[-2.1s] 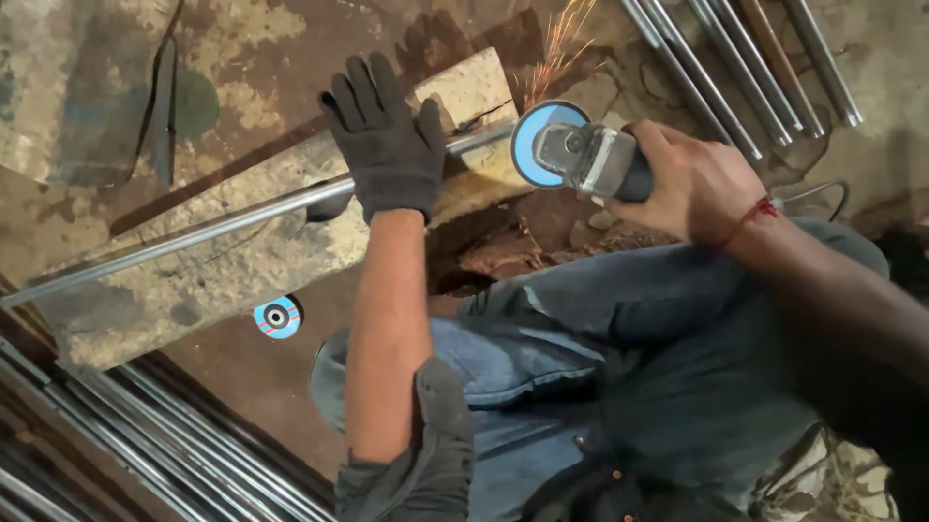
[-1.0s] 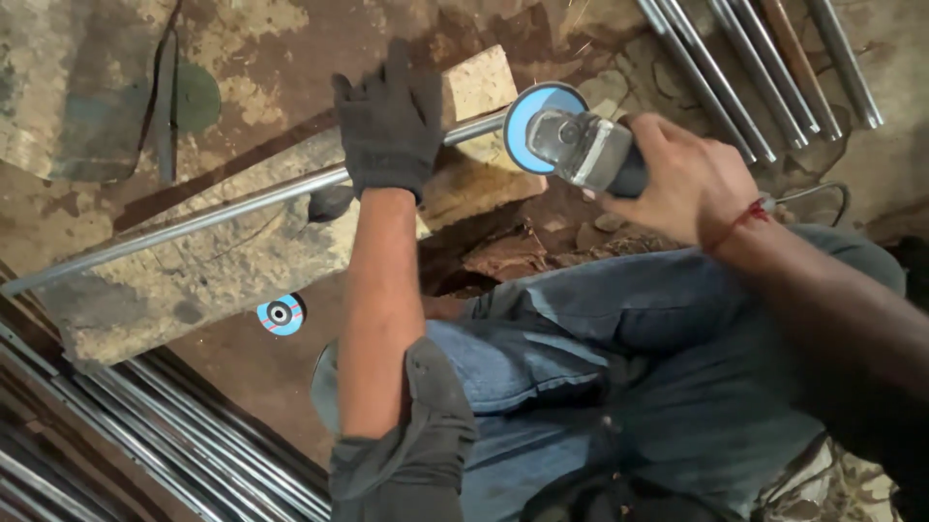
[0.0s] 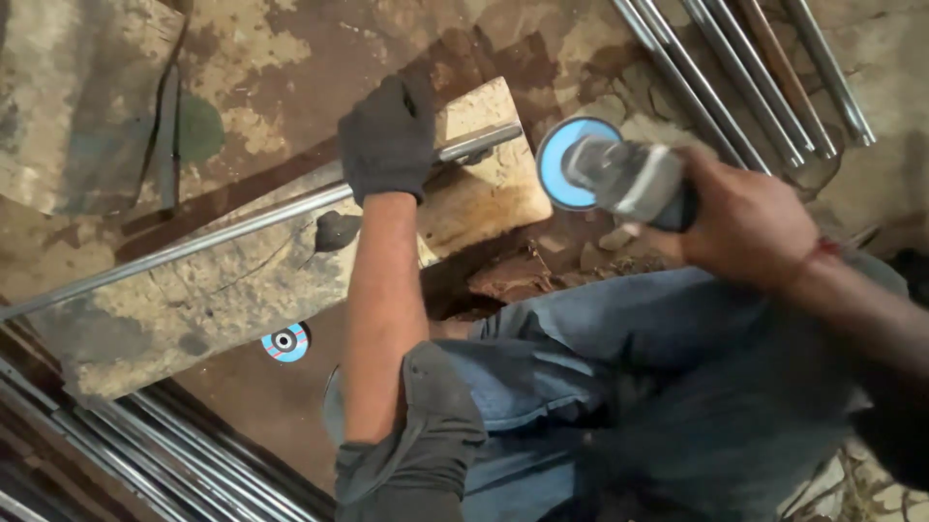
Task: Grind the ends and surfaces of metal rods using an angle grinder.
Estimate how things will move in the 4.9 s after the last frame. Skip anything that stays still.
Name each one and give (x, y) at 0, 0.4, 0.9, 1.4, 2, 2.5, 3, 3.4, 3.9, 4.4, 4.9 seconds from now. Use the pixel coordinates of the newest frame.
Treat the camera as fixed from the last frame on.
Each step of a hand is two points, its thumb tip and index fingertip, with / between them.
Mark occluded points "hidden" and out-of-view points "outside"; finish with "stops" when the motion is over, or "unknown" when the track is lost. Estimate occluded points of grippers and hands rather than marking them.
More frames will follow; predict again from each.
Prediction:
angle grinder with blue disc: (627, 177) (680, 218) (628, 233) (626, 234) (624, 233) (643, 217) (607, 115) (603, 144) (598, 182) (617, 142) (606, 155)
long shiny metal tube: (269, 219) (246, 251) (261, 267) (270, 257) (261, 259) (272, 261) (265, 254) stops
left hand: (418, 75)/(406, 98) (423, 135)/(376, 101) (439, 157)/(422, 175) (453, 150)/(434, 167) (455, 153)/(437, 168) (453, 161)/(404, 111) (459, 162)/(412, 117) (455, 152)/(409, 102) (447, 132)/(394, 81) (458, 169)/(413, 117) (456, 153)/(411, 98)
right hand: (636, 238)/(676, 159) (695, 197)/(658, 216) (628, 190)/(607, 227) (621, 197)/(603, 233) (614, 192)/(596, 231) (638, 196)/(619, 205) (613, 168)/(666, 108) (616, 195)/(661, 135) (614, 231)/(643, 159) (635, 200)/(680, 131) (624, 211)/(663, 137)

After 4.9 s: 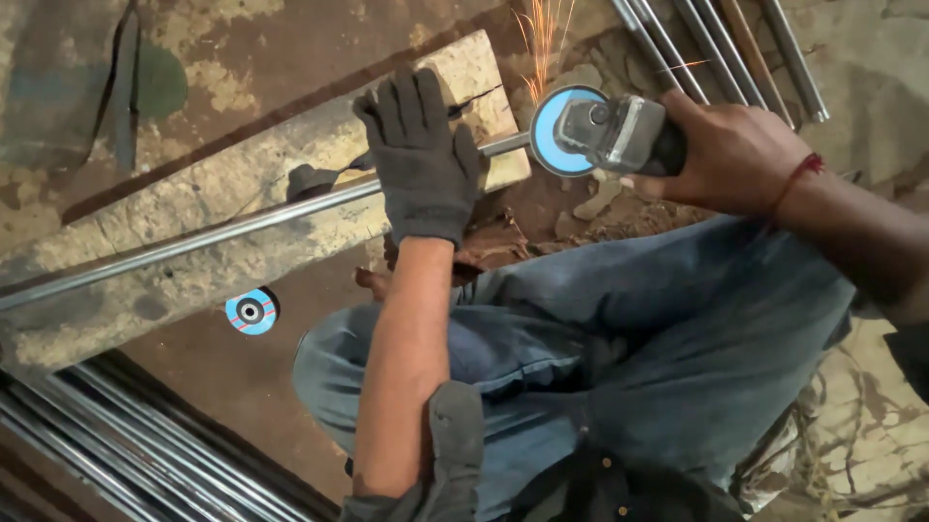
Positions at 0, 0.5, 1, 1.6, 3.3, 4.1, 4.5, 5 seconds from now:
angle grinder with blue disc: (617, 135) (615, 152) (651, 121) (620, 124) hidden (764, 117) (764, 127) (771, 131)
long shiny metal tube: (266, 220) (278, 197) (268, 189) (271, 185) (308, 233) (34, 317) (238, 261) (236, 235)
left hand: (467, 128)/(424, 68) (460, 90)/(412, 25) (431, 38)/(419, 80) (436, 40)/(422, 74) (330, 220)/(331, 204) outside (111, 306)/(153, 293) (191, 251)/(136, 259)
right hand: (634, 191)/(674, 118) (639, 202)/(661, 127) (646, 175)/(697, 98) (629, 177)/(668, 98) unknown

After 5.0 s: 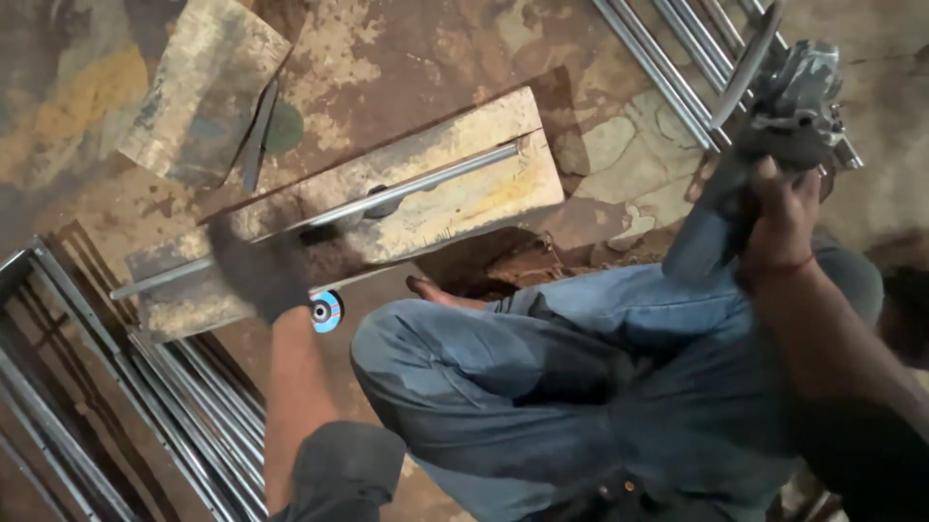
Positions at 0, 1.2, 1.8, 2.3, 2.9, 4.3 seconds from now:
angle grinder with blue disc: (762, 160) (628, 142) (613, 157) (614, 161) (634, 139) (618, 157)
long shiny metal tube: (316, 222) (330, 187) (334, 172) (343, 171) (348, 196) (352, 168)
left hand: (282, 228)/(243, 228) (476, 150)/(433, 107) (474, 117)/(437, 73) (470, 106)/(442, 71) (490, 164)/(446, 117) (476, 105)/(439, 65)
right hand: (767, 163)/(744, 147) (635, 187)/(675, 136) (625, 197)/(654, 135) (626, 203)/(653, 146) (642, 185)/(678, 124) (637, 197)/(664, 148)

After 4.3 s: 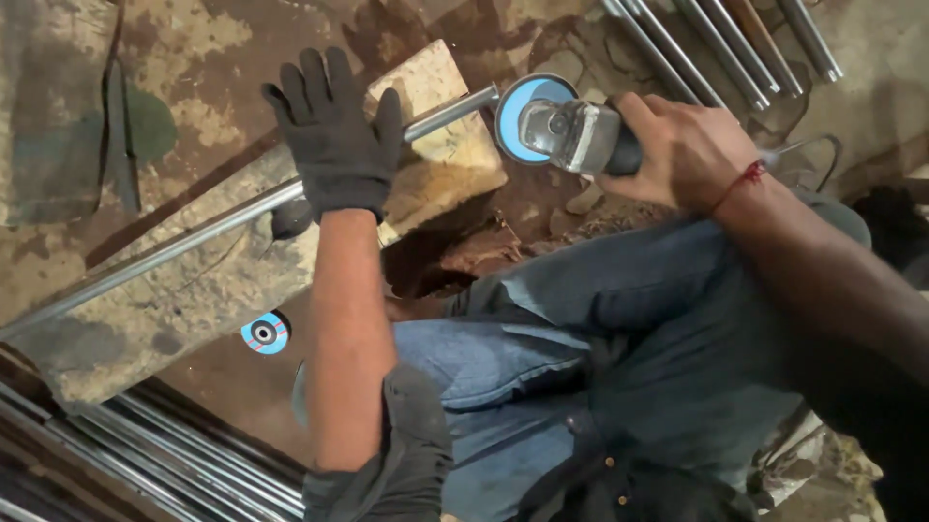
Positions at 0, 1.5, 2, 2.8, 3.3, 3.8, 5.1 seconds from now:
angle grinder with blue disc: (575, 133) (570, 128) (590, 104) (577, 87) (576, 111) (577, 136) (682, 87)
long shiny metal tube: (254, 209) (256, 206) (265, 212) (232, 226) (235, 223) (259, 204) (227, 215)
left hand: (390, 94)/(330, 51) (381, 84)/(357, 94) (412, 118)/(347, 68) (434, 160)/(372, 109) (421, 140)/(374, 86) (405, 108)/(358, 50) (368, 84)/(352, 103)
right hand: (603, 179)/(627, 114) (597, 176)/(619, 103) (613, 158)/(642, 75) (599, 138)/(632, 73) (603, 165)/(633, 97) (605, 183)/(631, 113) (649, 87)/(661, 21)

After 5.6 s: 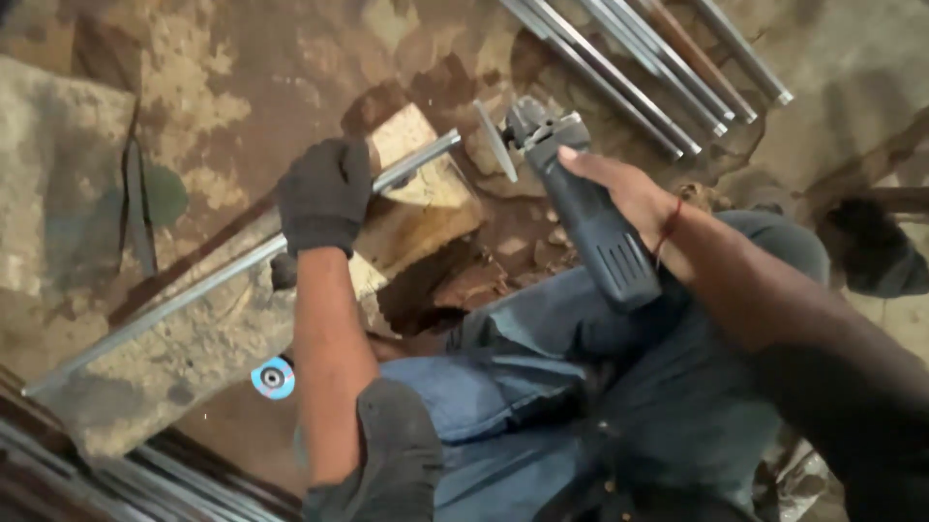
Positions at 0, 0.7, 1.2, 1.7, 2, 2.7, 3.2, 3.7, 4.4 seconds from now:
angle grinder with blue disc: (578, 196) (567, 211) (561, 213) (586, 201) (657, 151) (658, 147) (672, 123) (663, 124) (671, 122)
long shiny metal tube: (247, 261) (256, 258) (257, 262) (264, 266) (274, 273) (304, 299) (277, 388) (242, 510) (268, 422)
left hand: (360, 149)/(349, 153) (369, 150)/(362, 153) (371, 155)/(362, 160) (375, 160)/(353, 142) (383, 175)/(341, 137) (401, 220)/(387, 194) (390, 311)/(337, 304) (389, 436)/(316, 400) (404, 345)/(346, 317)
right hand: (567, 154)/(556, 191) (552, 167)/(544, 200) (545, 170)/(541, 209) (580, 179)/(558, 196) (693, 136)/(617, 135) (678, 121)/(622, 132) (704, 101)/(636, 120) (700, 100)/(647, 116) (702, 105)/(645, 125)

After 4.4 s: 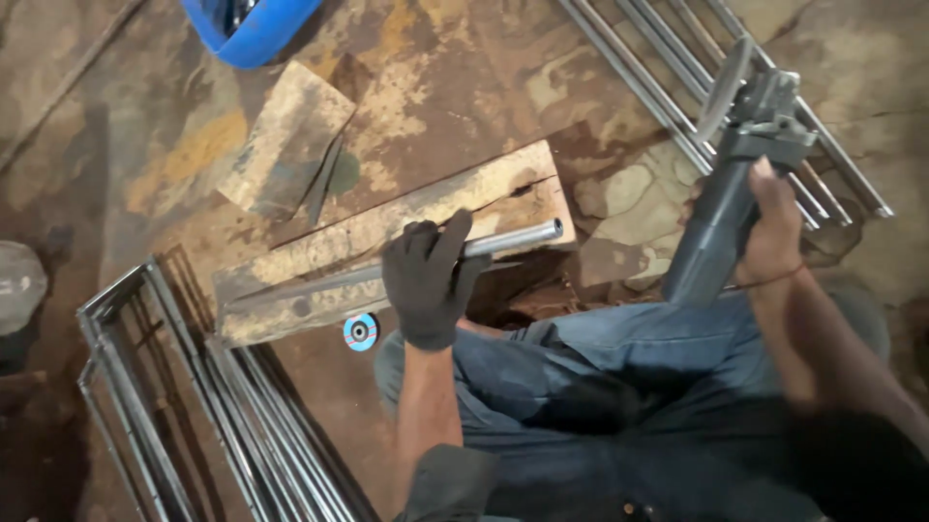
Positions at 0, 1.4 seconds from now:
angle grinder with blue disc: (740, 177) (759, 196)
long shiny metal tube: (392, 268) (374, 273)
left hand: (490, 257)/(462, 221) (453, 310)/(437, 279)
right hand: (767, 166)/(720, 178) (800, 181)/(749, 191)

